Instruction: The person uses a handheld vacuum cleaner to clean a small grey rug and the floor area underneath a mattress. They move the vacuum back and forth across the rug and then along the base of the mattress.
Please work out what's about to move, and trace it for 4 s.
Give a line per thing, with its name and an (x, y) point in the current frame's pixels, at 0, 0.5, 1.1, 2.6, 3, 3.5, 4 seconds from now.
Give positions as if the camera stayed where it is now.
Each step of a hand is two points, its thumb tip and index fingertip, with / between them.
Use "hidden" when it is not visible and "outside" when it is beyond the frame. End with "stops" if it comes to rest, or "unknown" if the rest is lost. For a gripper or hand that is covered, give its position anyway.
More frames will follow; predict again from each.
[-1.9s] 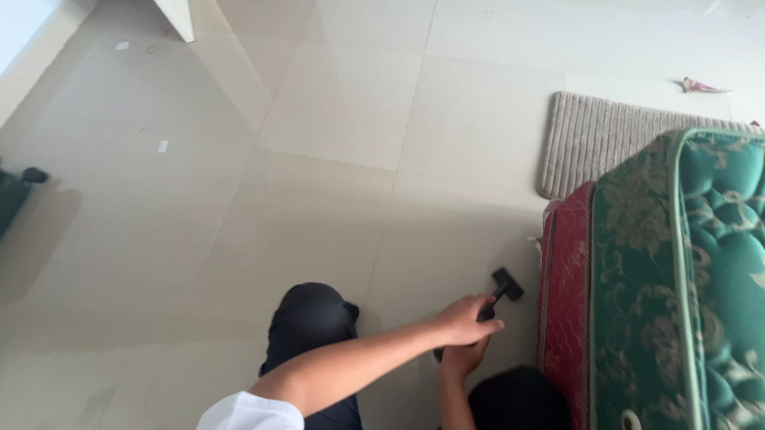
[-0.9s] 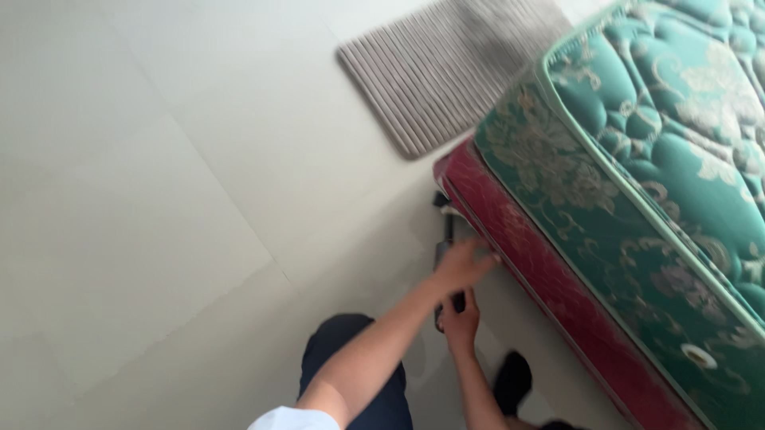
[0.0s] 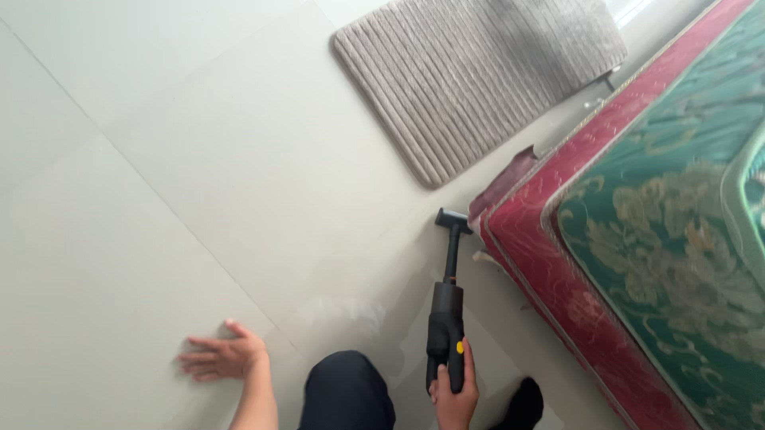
black handheld vacuum cleaner: (447, 311) (459, 263) (484, 295) (505, 382) (517, 378) outside outside
left hand: (231, 319)/(184, 341) (227, 330)/(181, 357) (239, 301)/(216, 306) (460, 313)/(452, 286) (456, 322)/(450, 297) (457, 332)/(452, 305) (458, 334)/(453, 305)
right hand: (440, 370)/(463, 342) (451, 293)/(475, 270) (489, 325)/(507, 296) (484, 418)/(507, 408) (494, 412)/(516, 397) outside outside

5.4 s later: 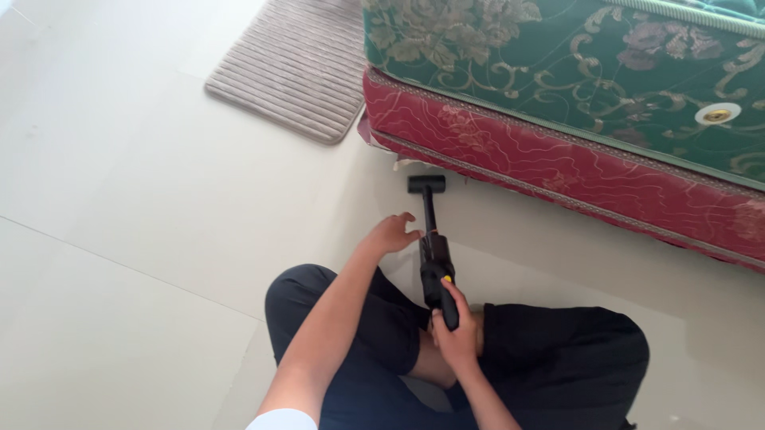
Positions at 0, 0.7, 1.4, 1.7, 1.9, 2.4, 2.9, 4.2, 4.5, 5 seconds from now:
black handheld vacuum cleaner: (435, 254) (415, 237) (389, 196) (396, 208) (403, 241) (425, 252) (442, 234) (505, 262) (536, 270) (554, 275)
left hand: (420, 234)/(410, 218) (412, 212)/(394, 199) (380, 176)/(366, 179) (382, 175)/(369, 177) (393, 178)/(375, 176) (420, 218)/(405, 207) (422, 265)/(427, 275) (496, 312)/(476, 295) (527, 318)/(513, 313) (541, 323)/(527, 315)
right hand: (435, 312)/(444, 281) (424, 287)/(429, 261) (400, 233)/(401, 203) (407, 248)/(410, 222) (419, 295)/(421, 268) (427, 300)/(439, 272) (435, 271)/(449, 245) (493, 305)/(502, 277) (512, 312)/(526, 284) (527, 317)/(538, 288)

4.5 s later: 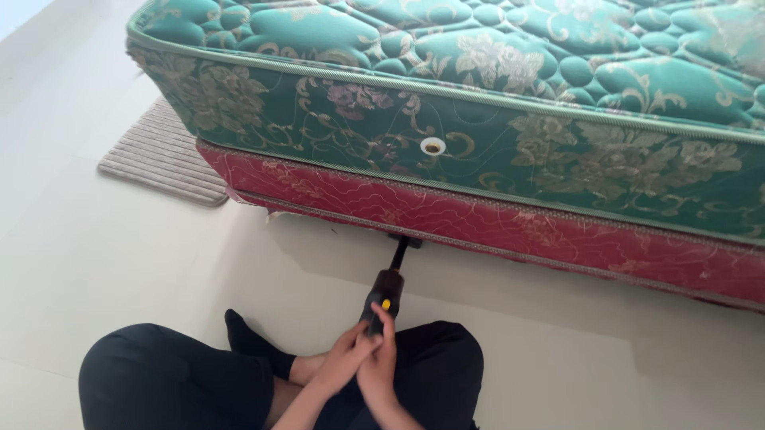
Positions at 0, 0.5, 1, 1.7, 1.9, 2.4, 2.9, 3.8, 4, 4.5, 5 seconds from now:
black handheld vacuum cleaner: (386, 290) (396, 293) (399, 289) (398, 292) (399, 291) (383, 291) (334, 306) (352, 287) (354, 294) (337, 297) (327, 284)
left hand: (377, 338)/(376, 333) (381, 342)/(382, 334) (386, 322)/(390, 326) (384, 320)/(391, 328) (384, 319)/(389, 325) (360, 316)/(371, 322) (329, 336)/(342, 337) (363, 303)/(375, 315) (365, 309)/(378, 313) (350, 322)/(359, 331) (336, 328)/(350, 331)
right hand: (361, 334)/(373, 306) (366, 338)/(380, 308) (375, 327)/(386, 302) (374, 328)/(386, 300) (374, 325)/(386, 299) (352, 321)/(365, 297) (307, 332)/(325, 305) (347, 316)/(355, 294) (347, 321)/(355, 298) (323, 327)/(334, 307) (315, 320)/(324, 301)

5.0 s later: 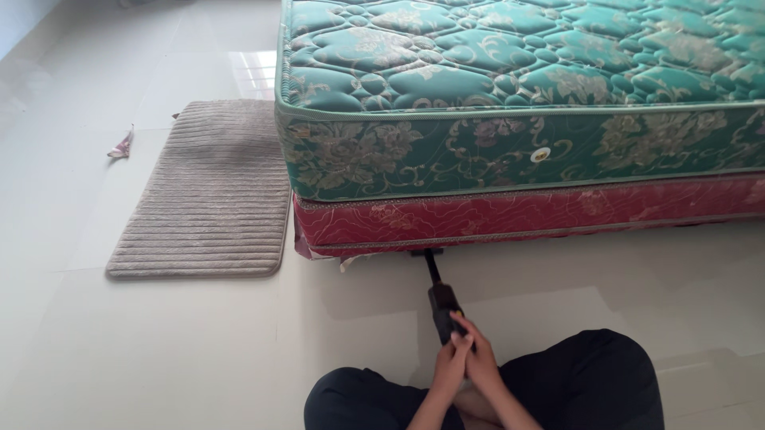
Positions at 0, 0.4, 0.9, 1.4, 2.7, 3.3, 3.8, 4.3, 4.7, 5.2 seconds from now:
black handheld vacuum cleaner: (442, 301) (460, 309) (486, 297) (511, 309) (441, 312) (406, 305) (442, 326) (490, 318) (547, 277) (612, 280)
left hand: (466, 338)/(468, 340) (472, 350)/(473, 351) (499, 328)/(495, 329) (530, 339)/(523, 341) (442, 342)/(444, 347) (420, 339)/(418, 333) (446, 354)/(433, 332) (525, 365)/(491, 338) (573, 334)/(548, 308) (625, 340)/(598, 312)
right hand: (454, 333)/(451, 315) (465, 341)/(462, 323) (493, 320)/(487, 306) (520, 332)/(510, 316) (438, 338)/(447, 315) (409, 329)/(416, 303) (450, 364)/(455, 340) (494, 342)/(501, 321) (554, 284)/(561, 269) (623, 286)/(628, 274)

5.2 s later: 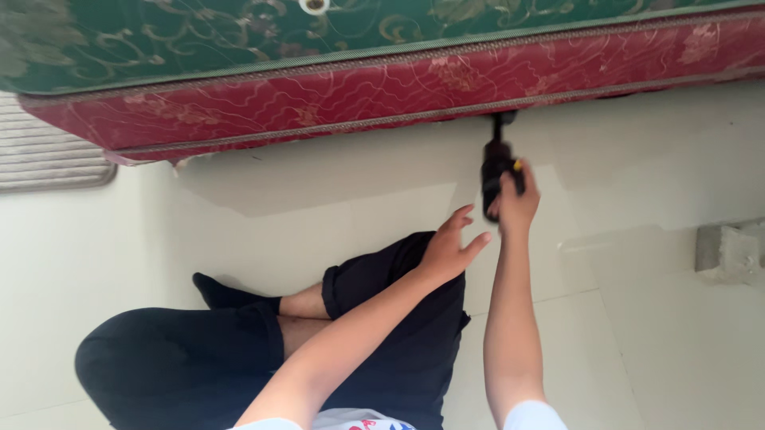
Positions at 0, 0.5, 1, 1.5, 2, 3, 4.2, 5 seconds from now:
black handheld vacuum cleaner: (497, 166) (538, 183) (588, 123) (537, 171) (468, 166) (220, 230) (210, 203) (237, 236)
left hand: (487, 238)/(469, 206) (508, 243)/(498, 220) (509, 234)/(501, 217) (509, 234)/(500, 218) (408, 243)/(400, 230) (256, 251)/(277, 253) (229, 213)/(244, 230) (235, 251)/(250, 266)
right hand: (505, 172)/(519, 156) (537, 212)/(553, 200) (582, 139)/(597, 134) (535, 205)/(554, 187) (463, 179)/(487, 159) (236, 256)/(250, 223) (312, 261)/(316, 237) (387, 205)/(377, 200)

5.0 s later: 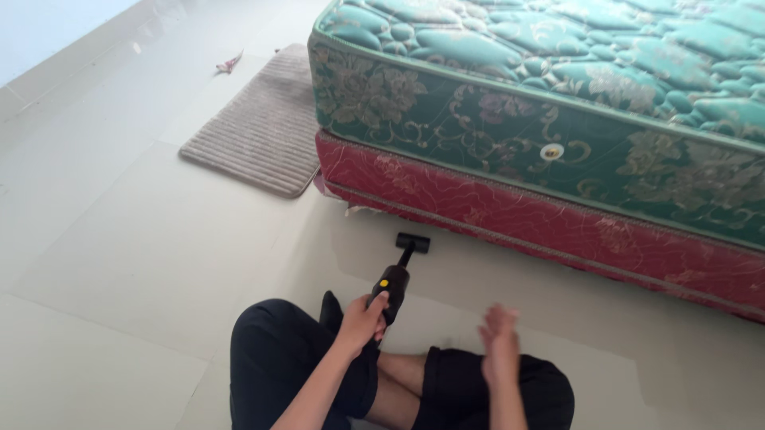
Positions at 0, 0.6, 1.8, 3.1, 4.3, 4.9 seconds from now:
black handheld vacuum cleaner: (392, 283) (418, 296) (407, 323) (419, 279) (375, 240) (379, 246)
left hand: (388, 294)/(388, 311) (410, 308)/(411, 324) (407, 348)/(404, 361) (389, 256)/(374, 238) (370, 238)/(356, 239) (376, 242)/(365, 244)
right hand: (516, 312)/(496, 304) (489, 312)/(468, 313) (455, 320)/(448, 317) (428, 314)/(437, 282) (375, 267)/(379, 248) (378, 274)/(386, 250)

